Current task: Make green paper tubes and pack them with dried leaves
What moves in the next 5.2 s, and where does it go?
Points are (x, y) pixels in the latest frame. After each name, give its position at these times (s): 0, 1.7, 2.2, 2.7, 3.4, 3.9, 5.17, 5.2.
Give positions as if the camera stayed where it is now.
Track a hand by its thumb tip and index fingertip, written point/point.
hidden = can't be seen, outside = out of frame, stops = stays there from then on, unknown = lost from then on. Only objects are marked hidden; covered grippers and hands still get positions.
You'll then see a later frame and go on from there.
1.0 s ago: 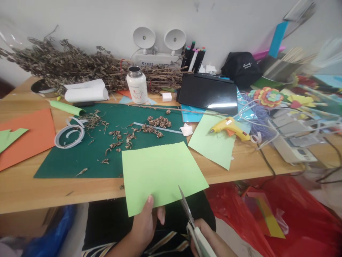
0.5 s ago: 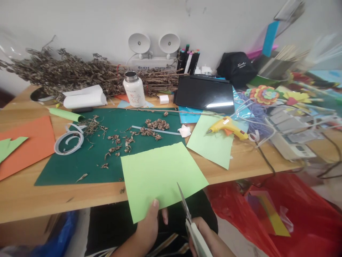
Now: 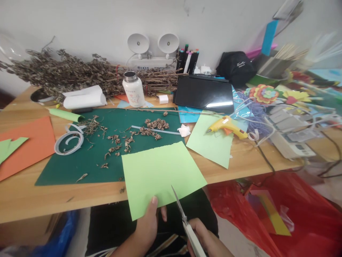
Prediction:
large light green paper sheet: (161, 177) (161, 172) (153, 175) (148, 174) (153, 176) (153, 177) (156, 176) (156, 176)
left hand: (153, 195)/(162, 219) (153, 195)/(161, 218) (149, 193)/(158, 220) (144, 191)/(150, 213) (144, 194)/(153, 216) (145, 195)/(155, 219) (164, 194)/(169, 209) (164, 194)/(169, 208)

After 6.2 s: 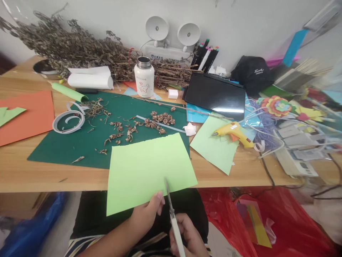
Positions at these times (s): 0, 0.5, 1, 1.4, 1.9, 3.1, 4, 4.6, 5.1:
large light green paper sheet: (150, 171) (151, 175) (153, 176) (150, 177) (156, 181) (155, 180) (151, 177) (151, 182) (153, 186)
left hand: (161, 189)/(161, 207) (159, 194)/(159, 211) (161, 200)/(161, 216) (160, 198)/(158, 217) (165, 207)/(161, 225) (163, 205)/(158, 221) (158, 201)/(156, 215) (161, 215)/(158, 226) (163, 221)/(159, 236)
right hand: (171, 242)/(170, 228) (169, 242)/(169, 227) (172, 236)/(167, 226) (168, 232)/(168, 223) (174, 238)/(167, 222) (178, 240)/(164, 212) (172, 240)/(164, 216) (180, 245)/(168, 224) (174, 242)/(165, 220)

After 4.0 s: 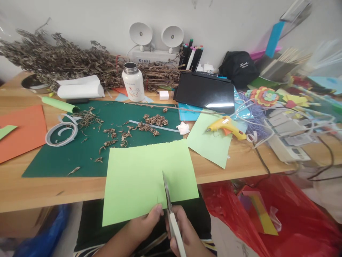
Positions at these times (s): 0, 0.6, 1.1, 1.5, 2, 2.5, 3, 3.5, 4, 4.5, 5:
white-handled scissors: (170, 211) (174, 214) (173, 214) (173, 213) (173, 211) (180, 210) (179, 203) (179, 203) (178, 201) (177, 199) (180, 195)
large light green paper sheet: (150, 181) (150, 185) (153, 189) (146, 190) (148, 188) (157, 185) (157, 185) (153, 188) (151, 189) (147, 188) (147, 188)
left hand: (158, 203)/(158, 218) (161, 217)/(160, 228) (164, 223)/(161, 239) (157, 220)/(160, 222) (162, 217)/(165, 215) (166, 217)/(171, 213) (168, 218)/(177, 210) (166, 219)/(173, 208) (166, 216)/(170, 214) (165, 214)/(168, 209) (164, 214)/(166, 203)
right hand: (172, 241)/(164, 218) (180, 245)/(168, 225) (173, 242)/(166, 222) (167, 241)/(166, 218) (170, 233)/(169, 217) (179, 228)/(170, 208) (180, 220)/(172, 204) (178, 217)/(172, 199) (174, 219)/(171, 201) (170, 217)/(171, 202) (179, 212)/(172, 198)

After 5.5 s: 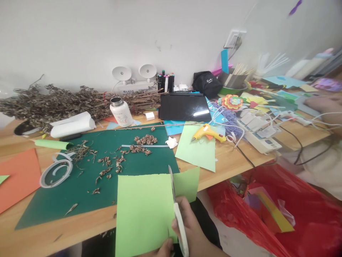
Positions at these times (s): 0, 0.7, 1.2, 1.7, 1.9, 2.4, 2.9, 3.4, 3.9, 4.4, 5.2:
white-handled scissors: (176, 203) (185, 199) (206, 193) (227, 183) (194, 160) (194, 175) (204, 216) (206, 231) (204, 234) (202, 241) (205, 246)
large light green paper sheet: (148, 213) (136, 209) (125, 196) (125, 196) (125, 196) (83, 193) (93, 188) stops
narrow light green paper rectangle: hidden (178, 184) (179, 190) (171, 191) (154, 184) (113, 196) (144, 202) (154, 192) (154, 191) (149, 204) (152, 205)
left hand: (167, 238)/(168, 229) (158, 221)/(163, 242) (176, 219)/(171, 211) (176, 209)/(183, 212) (155, 203)/(159, 204) (109, 216)/(113, 210) (128, 209)/(134, 199) (140, 217)/(136, 224) (157, 193)/(177, 209) (163, 204)/(177, 218) (166, 201)/(183, 217)
right hand: (174, 219)/(172, 209) (186, 208)/(183, 208) (206, 200)/(194, 199) (215, 185)/(213, 182) (194, 166)/(196, 162) (193, 185)/(192, 178) (213, 249)/(208, 232) outside/(211, 248) outside/(208, 253) outside outside

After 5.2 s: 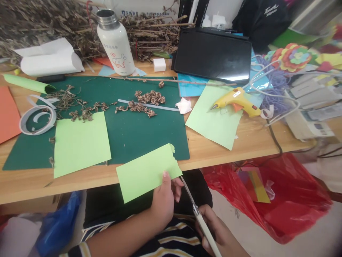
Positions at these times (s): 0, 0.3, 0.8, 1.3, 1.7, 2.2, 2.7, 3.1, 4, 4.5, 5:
white-handled scissors: (197, 212) (194, 209) (188, 205) (191, 210) (190, 209) (191, 210) (186, 208) (186, 209) (187, 203) (186, 202) (184, 198)
narrow light green paper rectangle: (148, 173) (149, 172) (144, 175) (140, 177) (136, 178) (137, 181) (138, 183) (137, 183) (140, 182) stops
left hand: (164, 170)/(181, 186) (165, 169)/(178, 190) (167, 172)/(175, 193) (164, 175)/(171, 194) (162, 173)/(171, 191) (161, 177)/(170, 194) (164, 181)/(169, 200) (163, 180)/(168, 201) unknown
right hand: (195, 238)/(198, 227) (192, 232)/(194, 222) (185, 227)/(189, 216) (191, 239)/(190, 220) (188, 236)/(190, 220) (190, 244)/(191, 222) (189, 239)/(186, 218) (191, 241)/(184, 218) (188, 234)/(183, 212) (187, 227)/(182, 210) (182, 222)/(180, 207)

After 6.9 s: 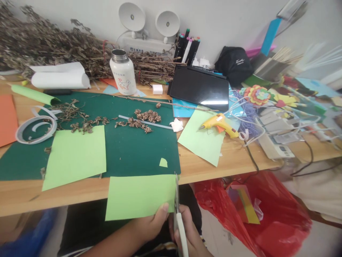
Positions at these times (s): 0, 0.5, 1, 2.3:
white-handled scissors: (178, 213) (188, 200) (231, 201) (147, 114)
narrow light green paper rectangle: (142, 197) (143, 184) (147, 175) (127, 101)
left hand: (165, 203)/(164, 223) (167, 192)/(158, 214) (154, 212)/(158, 219) (106, 178)/(119, 163)
right hand: (177, 225)/(170, 217) (185, 211)/(181, 208) (218, 212)/(209, 203) (142, 114)/(150, 109)

